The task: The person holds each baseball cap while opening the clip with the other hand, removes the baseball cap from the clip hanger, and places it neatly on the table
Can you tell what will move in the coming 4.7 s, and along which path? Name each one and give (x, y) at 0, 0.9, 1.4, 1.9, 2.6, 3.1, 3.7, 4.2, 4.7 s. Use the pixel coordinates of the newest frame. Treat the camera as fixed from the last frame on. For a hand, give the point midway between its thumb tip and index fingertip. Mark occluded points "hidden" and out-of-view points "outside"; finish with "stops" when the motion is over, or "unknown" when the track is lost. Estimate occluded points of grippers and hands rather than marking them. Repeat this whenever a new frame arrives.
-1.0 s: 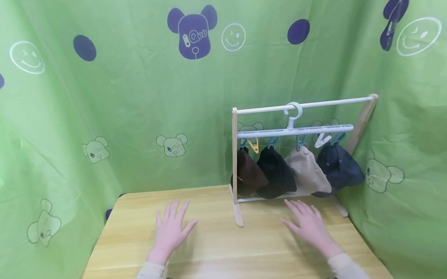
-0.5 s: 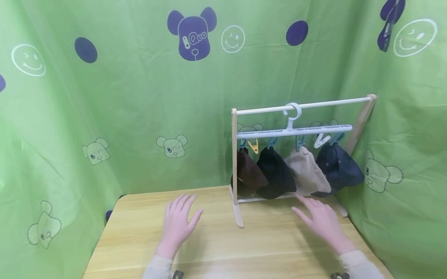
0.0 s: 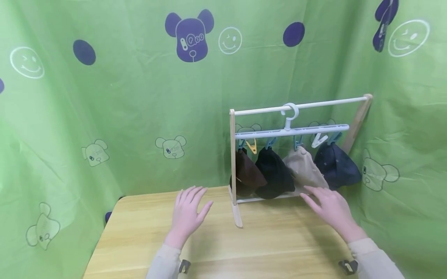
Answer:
left hand: (220, 195) (234, 172) (244, 159) (258, 138) (270, 118) (269, 115) (274, 115) stops
right hand: (314, 191) (329, 166) (337, 147) (343, 124) (345, 103) stops

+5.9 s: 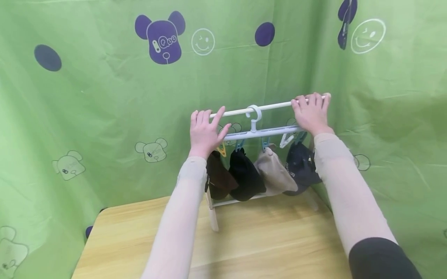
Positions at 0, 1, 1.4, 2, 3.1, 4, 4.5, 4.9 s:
wooden drying rack: (268, 107) (251, 111) (245, 112) (233, 116) (209, 119) (199, 119) stops
light blue clip hanger: (254, 133) (238, 138) (233, 140) (222, 143) (199, 147) (189, 148) stops
brown baseball cap: (221, 178) (204, 182) (198, 183) (189, 185) (169, 184) (159, 184) stops
black baseball cap: (246, 176) (231, 181) (227, 184) (218, 189) (195, 193) (183, 194) stops
beige baseball cap: (275, 173) (260, 179) (255, 181) (246, 188) (222, 197) (209, 199) stops
navy baseball cap: (302, 167) (288, 175) (283, 179) (275, 185) (255, 193) (246, 194) stops
left hand: (238, 116) (219, 120) (213, 122) (200, 124) (173, 127) (162, 127) stops
right hand: (305, 99) (288, 103) (284, 105) (273, 108) (249, 110) (239, 111) stops

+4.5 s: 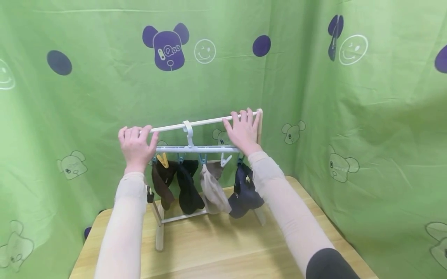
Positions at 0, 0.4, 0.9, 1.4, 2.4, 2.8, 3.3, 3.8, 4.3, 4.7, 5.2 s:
beige baseball cap: (214, 190) (215, 187) (214, 186) (213, 185) (210, 174) stops
navy baseball cap: (245, 192) (245, 191) (244, 189) (244, 189) (246, 181) stops
left hand: (166, 129) (166, 128) (166, 128) (166, 129) (165, 143) (172, 164) (174, 175) (175, 179) (173, 178) (171, 180) (169, 185)
right hand: (238, 116) (239, 116) (239, 116) (239, 116) (219, 125) (201, 143) (189, 156) (183, 164) (181, 167) (180, 167) (172, 170)

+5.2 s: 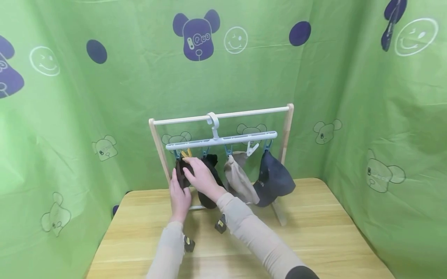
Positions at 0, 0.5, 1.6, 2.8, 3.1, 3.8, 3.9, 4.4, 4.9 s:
brown baseball cap: (182, 175) (180, 182) (180, 194) (178, 200) (178, 202) (177, 206) stops
navy baseball cap: (274, 179) (271, 167) (271, 164) (269, 155) stops
left hand: (191, 177) (189, 184) (189, 195) (182, 202) (178, 204) (174, 205) stops
right hand: (195, 163) (191, 165) (187, 172) (188, 173) stops

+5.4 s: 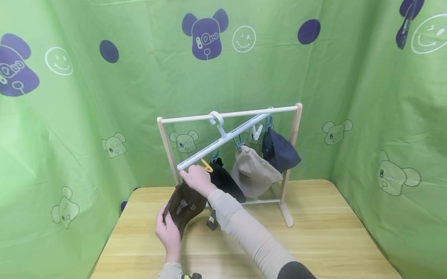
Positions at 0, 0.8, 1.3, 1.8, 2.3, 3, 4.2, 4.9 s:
brown baseball cap: (184, 205) (183, 207) (179, 210) (172, 213) (162, 217) (146, 222) (148, 223) (156, 222)
left hand: (180, 206) (178, 207) (172, 210) (164, 214) (153, 220) (138, 226) (140, 232) (150, 231)

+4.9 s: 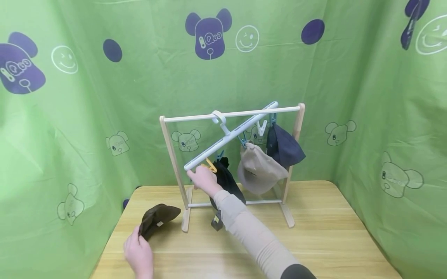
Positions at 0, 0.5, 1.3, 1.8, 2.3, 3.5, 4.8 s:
brown baseball cap: (158, 219) (153, 221) (139, 232) (137, 235) stops
left hand: (152, 229) (158, 230) (155, 236) (155, 240) (161, 243) (166, 242) (161, 240)

